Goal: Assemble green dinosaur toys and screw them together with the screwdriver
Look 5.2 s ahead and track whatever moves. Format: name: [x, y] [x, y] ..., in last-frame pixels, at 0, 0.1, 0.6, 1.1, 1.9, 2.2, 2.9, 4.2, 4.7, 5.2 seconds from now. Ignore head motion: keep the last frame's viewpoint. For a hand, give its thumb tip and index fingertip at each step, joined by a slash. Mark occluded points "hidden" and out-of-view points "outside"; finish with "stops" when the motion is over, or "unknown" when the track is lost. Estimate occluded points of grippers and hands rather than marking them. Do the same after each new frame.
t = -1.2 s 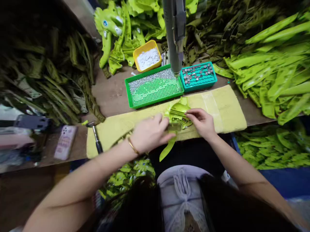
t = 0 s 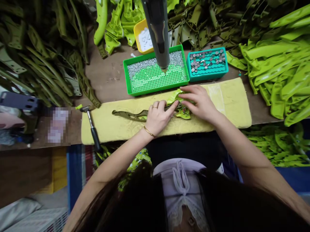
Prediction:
green dinosaur shell half, hollow side showing: [178, 105] [179, 106] [177, 104] [177, 103] [177, 106] [176, 106] [176, 105] [176, 107] [184, 102] [184, 100]
long olive openwork limb: [138, 115] [137, 116] [136, 111] [136, 112] [134, 102] [129, 108] [136, 113] [140, 111] [144, 111] [143, 112]
left hand: [174, 112]/[177, 102] [174, 112]/[174, 101] [174, 112]/[175, 103] [173, 112]/[174, 103] [171, 107]/[173, 99] [172, 109]/[172, 100] [170, 112]/[171, 104] [168, 118]/[170, 116] [180, 125]/[179, 125] [181, 107]/[180, 107]
right hand: [181, 102]/[178, 99] [179, 104]/[175, 99] [180, 105]/[176, 102] [179, 108]/[176, 101] [177, 105]/[174, 98] [177, 105]/[175, 99] [177, 108]/[174, 102] [182, 105]/[178, 100] [184, 114]/[182, 110] [170, 125]/[181, 101]

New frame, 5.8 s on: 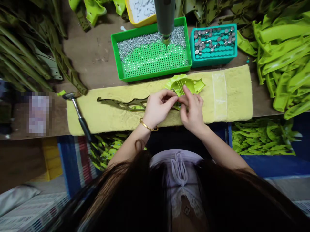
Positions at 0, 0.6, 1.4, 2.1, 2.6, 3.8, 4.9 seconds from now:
green dinosaur shell half, hollow side showing: [183, 87] [181, 88] [182, 90] [184, 90] [184, 89] [181, 91] [195, 86]
long olive openwork limb: [135, 104] [133, 105] [133, 103] [133, 103] [130, 103] [123, 96] [123, 96]
left hand: [178, 98]/[178, 97] [176, 108]/[174, 101] [181, 111]/[178, 107] [178, 104]/[177, 106] [183, 99]/[177, 104] [127, 32]/[130, 30] [154, 134]/[147, 122]
right hand: [184, 105]/[182, 85] [179, 102]/[177, 102] [184, 109]/[186, 107] [184, 110]/[183, 107] [185, 110]/[184, 108] [183, 110]/[182, 109] [177, 117]/[174, 89]

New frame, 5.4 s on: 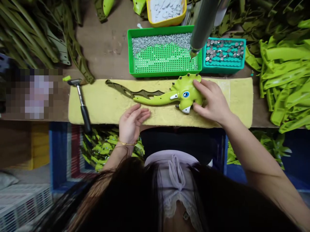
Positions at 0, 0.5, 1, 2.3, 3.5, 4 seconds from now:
long olive openwork limb: [136, 93] [130, 87] [125, 83] [112, 69] [140, 91] [149, 97]
green dinosaur shell half with blue eye: [181, 95] [182, 93] [182, 94] [179, 90] [197, 97] [197, 101]
left hand: [143, 111]/[141, 106] [150, 94]/[151, 94] [151, 91]/[149, 93] [165, 86]/[168, 89] [195, 108]/[199, 86] [196, 110]/[197, 94]
right hand: [194, 105]/[192, 81] [195, 104]/[194, 80] [203, 93]/[201, 87] [174, 100]/[176, 93] unknown

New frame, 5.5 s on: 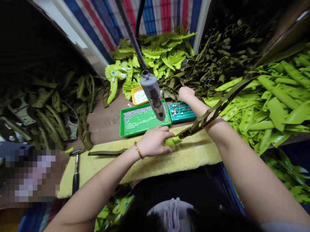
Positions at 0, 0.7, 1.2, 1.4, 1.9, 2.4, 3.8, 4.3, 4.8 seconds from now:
long olive openwork limb: [116, 153] [102, 157] [101, 163] [100, 163] [112, 167] [120, 158] [126, 161] [130, 163] [131, 158]
green dinosaur shell half with blue eye: [170, 142] [167, 143] [166, 146] [164, 145] [174, 147] hidden [164, 152] [165, 155] [158, 147]
long olive openwork limb: [216, 110] [209, 100] [208, 101] [208, 98] [229, 112] [229, 103] [193, 117] [205, 118] [206, 116]
small olive connector sleeve: hidden [185, 136] [183, 134] [185, 133] [191, 140] [190, 139] [183, 129] [188, 136] [190, 135]
green leaf-shaped cover piece: hidden hidden hidden hidden hidden hidden [236, 116] [203, 127] [202, 124]
left hand: [172, 150]/[174, 137] [179, 143]/[179, 128] [180, 145]/[179, 131] [179, 144]/[178, 128] [178, 157]/[180, 136] [189, 151]/[184, 138] [189, 132]/[185, 120] [194, 139]/[193, 124] [192, 141]/[193, 124]
right hand: [178, 97]/[182, 92] [188, 141]/[188, 135] [183, 137]/[180, 128] [182, 141]/[186, 120] [178, 151]/[177, 137] [174, 142]/[174, 144] [239, 112]/[238, 107] [212, 121]/[199, 119] [191, 131]/[190, 130]

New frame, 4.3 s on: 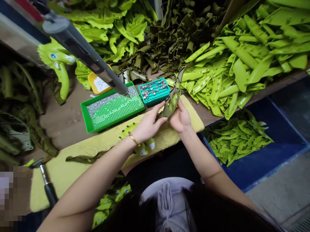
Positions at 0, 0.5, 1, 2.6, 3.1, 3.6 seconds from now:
long olive openwork limb: [92, 159] [91, 153] [90, 152] [78, 155] [77, 154] [80, 153]
green dinosaur shell half with blue eye: [138, 140] [127, 134] [129, 134] [131, 147] [129, 147] [117, 137]
long olive openwork limb: [174, 93] [175, 91] [176, 88] [162, 110] [165, 103] [167, 102]
small olive connector sleeve: [161, 116] [162, 115] [163, 114] [147, 132] [146, 134] [148, 126]
left hand: [166, 118]/[164, 103] [164, 120]/[164, 102] [165, 119]/[161, 101] [159, 116]/[160, 124] [160, 127]/[159, 125] [159, 128]/[156, 126]
right hand: [180, 94]/[169, 96] [162, 111]/[162, 110] [164, 111]/[164, 109] [165, 125]/[162, 112] [160, 127]/[156, 116] [156, 124]/[158, 121]

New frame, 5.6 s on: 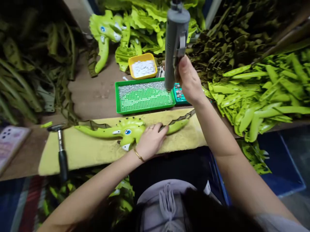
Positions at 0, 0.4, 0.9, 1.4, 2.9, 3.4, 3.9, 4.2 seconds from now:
long olive openwork limb: [97, 124] [87, 123] stops
green dinosaur shell half with blue eye: [127, 131] [119, 129] stops
long olive openwork limb: [180, 119] [168, 117] stops
small olive connector sleeve: [165, 130] [155, 127] stops
green leaf-shaped cover piece: [178, 126] [168, 124] stops
grey electric screwdriver: [175, 46] [162, 62] [169, 64] [185, 65] [183, 73] [177, 86] [168, 106] [169, 65]
left hand: [166, 135]/[168, 128] [157, 131]/[161, 124] [157, 133]/[161, 125] [160, 132]/[164, 125] [157, 133]/[153, 127] [155, 131]/[155, 123] stops
right hand: [169, 68]/[161, 59] [145, 72]/[148, 68] [149, 73]/[153, 71] [165, 70]/[168, 68] [163, 82]/[168, 75] unknown

